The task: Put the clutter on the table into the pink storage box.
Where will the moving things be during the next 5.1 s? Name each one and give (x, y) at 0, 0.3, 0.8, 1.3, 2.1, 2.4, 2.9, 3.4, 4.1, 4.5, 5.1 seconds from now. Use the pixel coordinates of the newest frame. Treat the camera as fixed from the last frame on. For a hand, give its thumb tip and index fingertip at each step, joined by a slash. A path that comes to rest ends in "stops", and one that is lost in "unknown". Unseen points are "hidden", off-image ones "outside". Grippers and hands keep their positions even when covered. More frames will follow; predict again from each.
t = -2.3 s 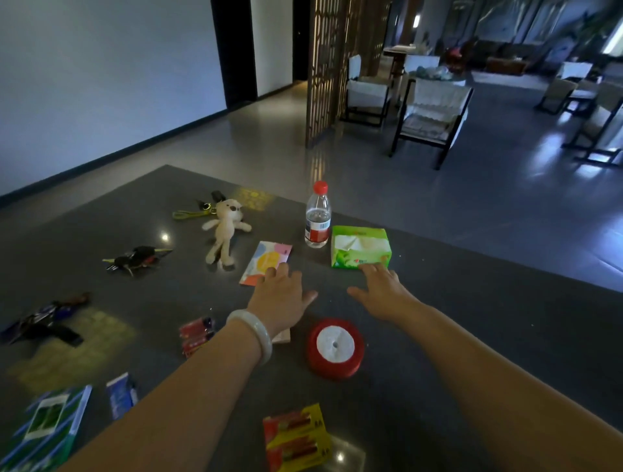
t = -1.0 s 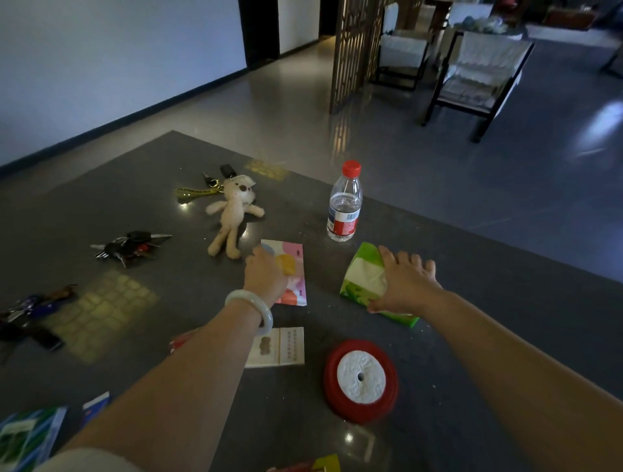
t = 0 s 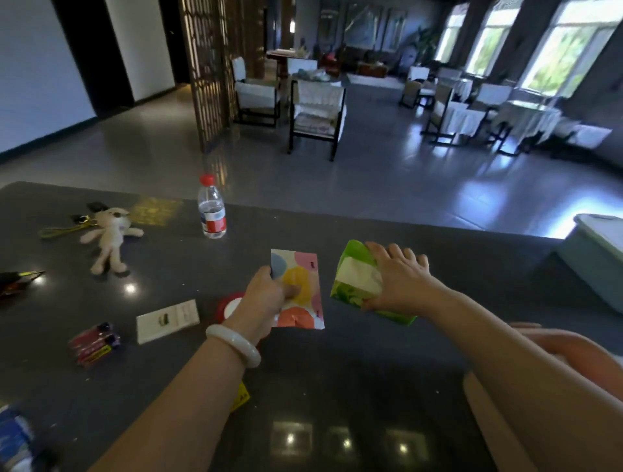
green tissue pack: (373, 284) (524, 337) outside outside outside outside outside outside stops
flat packet with colorful circles: (297, 289) (388, 326) (567, 400) (554, 405) (545, 403) (543, 401) (540, 400) (564, 409) (607, 452) outside outside
left hand: (300, 286)/(283, 273) (387, 321)/(362, 302) (548, 384)/(512, 363) (537, 389)/(503, 371) (530, 386)/(494, 366) (530, 386)/(494, 367) (530, 385)/(493, 365) (567, 399)/(514, 368) (547, 383)/(535, 375) (537, 394)/(490, 374) (536, 395)/(489, 375)
right hand: (357, 306)/(366, 239) (462, 343)/(473, 265) outside outside/(592, 419) outside/(550, 429) outside/(551, 425) outside/(546, 425) outside/(591, 413) (614, 436)/(594, 412) (614, 467)/(606, 452) outside/(600, 468)

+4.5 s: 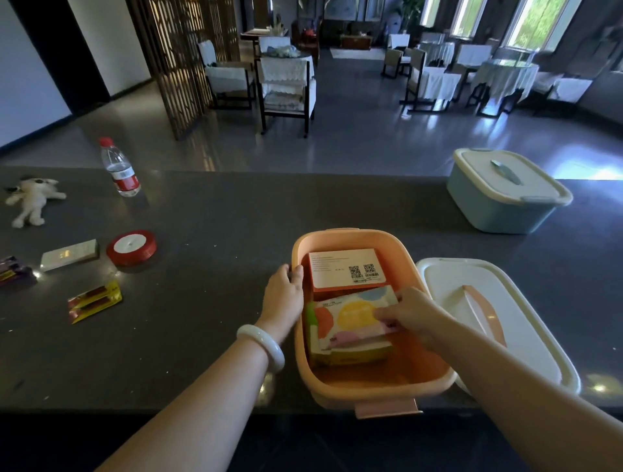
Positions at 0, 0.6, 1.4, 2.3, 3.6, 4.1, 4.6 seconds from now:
flat packet with colorful circles: (355, 316) (345, 326) stops
left hand: (299, 262)/(287, 259) (298, 262)/(286, 260) (299, 264)/(287, 263) (297, 263)/(286, 260) (297, 263)/(289, 265) (285, 269)/(274, 268) (180, 286)/(160, 271)
right hand: (371, 315)/(375, 309) (357, 327)/(371, 321) (357, 324)/(377, 317) (345, 286)/(378, 271) (343, 290)/(366, 251) (327, 260)/(337, 238) (200, 276)/(207, 246)

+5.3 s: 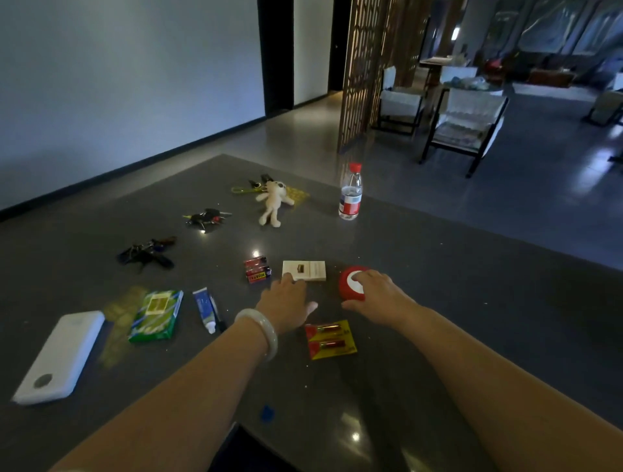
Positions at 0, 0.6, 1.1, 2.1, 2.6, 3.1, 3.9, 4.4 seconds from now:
cream cigarette box: (304, 271) (304, 271) (301, 269) (268, 276) (315, 278) (604, 346) outside outside
green and blue striped box: (157, 315) (157, 315) (157, 315) (160, 305) (220, 273) (500, 333) outside outside
left hand: (317, 303)/(304, 285) (307, 283)/(301, 253) (295, 274)/(298, 258) (188, 304)/(161, 290) (236, 287)/(211, 255) (513, 362)/(479, 301) outside outside
right hand: (342, 303)/(354, 272) (326, 287)/(340, 254) (301, 280)/(305, 259) (264, 289)/(283, 262) (308, 290)/(333, 264) (593, 364)/outside outside outside

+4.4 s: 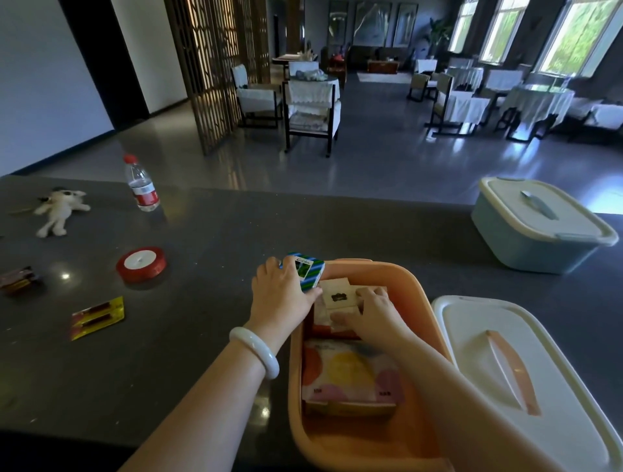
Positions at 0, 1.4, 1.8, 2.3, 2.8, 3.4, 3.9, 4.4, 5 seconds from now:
green and blue striped box: (304, 272) (370, 292) (365, 301) (361, 303) (363, 303) (360, 300) (361, 301) stops
left hand: (322, 284)/(293, 253) (342, 281)/(319, 253) (317, 287)/(319, 265) (316, 286)/(312, 264) (319, 291)/(311, 262) (324, 301)/(308, 261) (326, 305)/(309, 263) (327, 297)/(309, 263) (196, 296)/(185, 286)
right hand: (332, 310)/(357, 287) (382, 288)/(376, 294) (378, 291)/(374, 297) (353, 310)/(373, 273) (353, 323)/(376, 275) (338, 322)/(369, 272) (340, 323)/(370, 275) (341, 322)/(372, 275) (242, 276)/(252, 248)

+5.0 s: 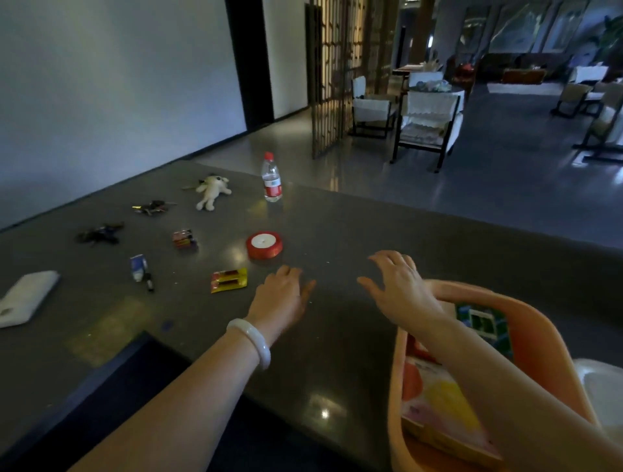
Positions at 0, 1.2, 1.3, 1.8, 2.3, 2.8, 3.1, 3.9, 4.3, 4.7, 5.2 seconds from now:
yellow battery card: (229, 280) (226, 269) (224, 266) (231, 256) (327, 255) (471, 368) (446, 393) (425, 389) stops
red shrink-wrapped battery pack: (184, 238) (180, 234) (182, 235) (193, 238) (278, 236) (415, 314) (415, 326) (407, 326) (408, 329) (409, 330) (422, 336)
left hand: (313, 283)/(303, 272) (189, 243)/(185, 221) (190, 245)/(186, 223) (198, 246)/(196, 227) (287, 253)/(278, 222) (427, 336)/(425, 276) (425, 348)/(423, 289) (416, 347)/(416, 291) (416, 349)/(414, 290) (416, 349)/(415, 291) (432, 359)/(432, 296)
right hand: (359, 275)/(370, 250) (215, 268)/(224, 257) (213, 264)/(224, 254) (220, 252)/(239, 240) (315, 247)/(338, 239) (457, 349)/(487, 347) (431, 376)/(466, 379) (423, 382)/(449, 369) (424, 381)/(452, 370) (423, 381)/(455, 373) (441, 356)/(445, 353)

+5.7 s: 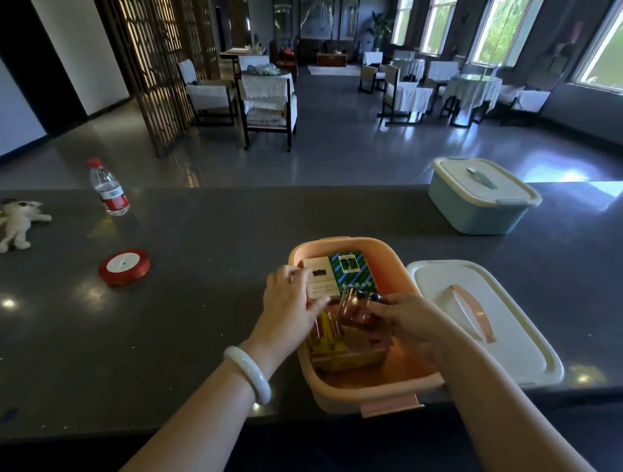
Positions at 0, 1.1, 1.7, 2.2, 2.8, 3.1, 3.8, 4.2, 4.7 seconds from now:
red shrink-wrapped battery pack: (359, 308) (354, 315) (354, 315) (355, 315) (350, 321) hidden hidden hidden hidden
red ribbon roll: (125, 266) (125, 266) (125, 266) (125, 266) (125, 266) (125, 266) (125, 266) (123, 265) (160, 276)
left hand: (330, 296)/(313, 261) (306, 296)/(296, 268) (305, 297)/(296, 269) (306, 297)/(296, 269) (283, 300)/(275, 281) (190, 317)/(175, 301) (104, 305)/(80, 289) (112, 306)/(84, 288) (109, 305)/(81, 288)
right hand: (367, 306)/(362, 310) (361, 309)/(363, 309) (360, 310)/(363, 306) (362, 309)/(369, 299) (321, 278)/(321, 263) (222, 295)/(218, 272) (108, 285)/(122, 255) (102, 284)/(124, 245) (137, 290)/(162, 252)

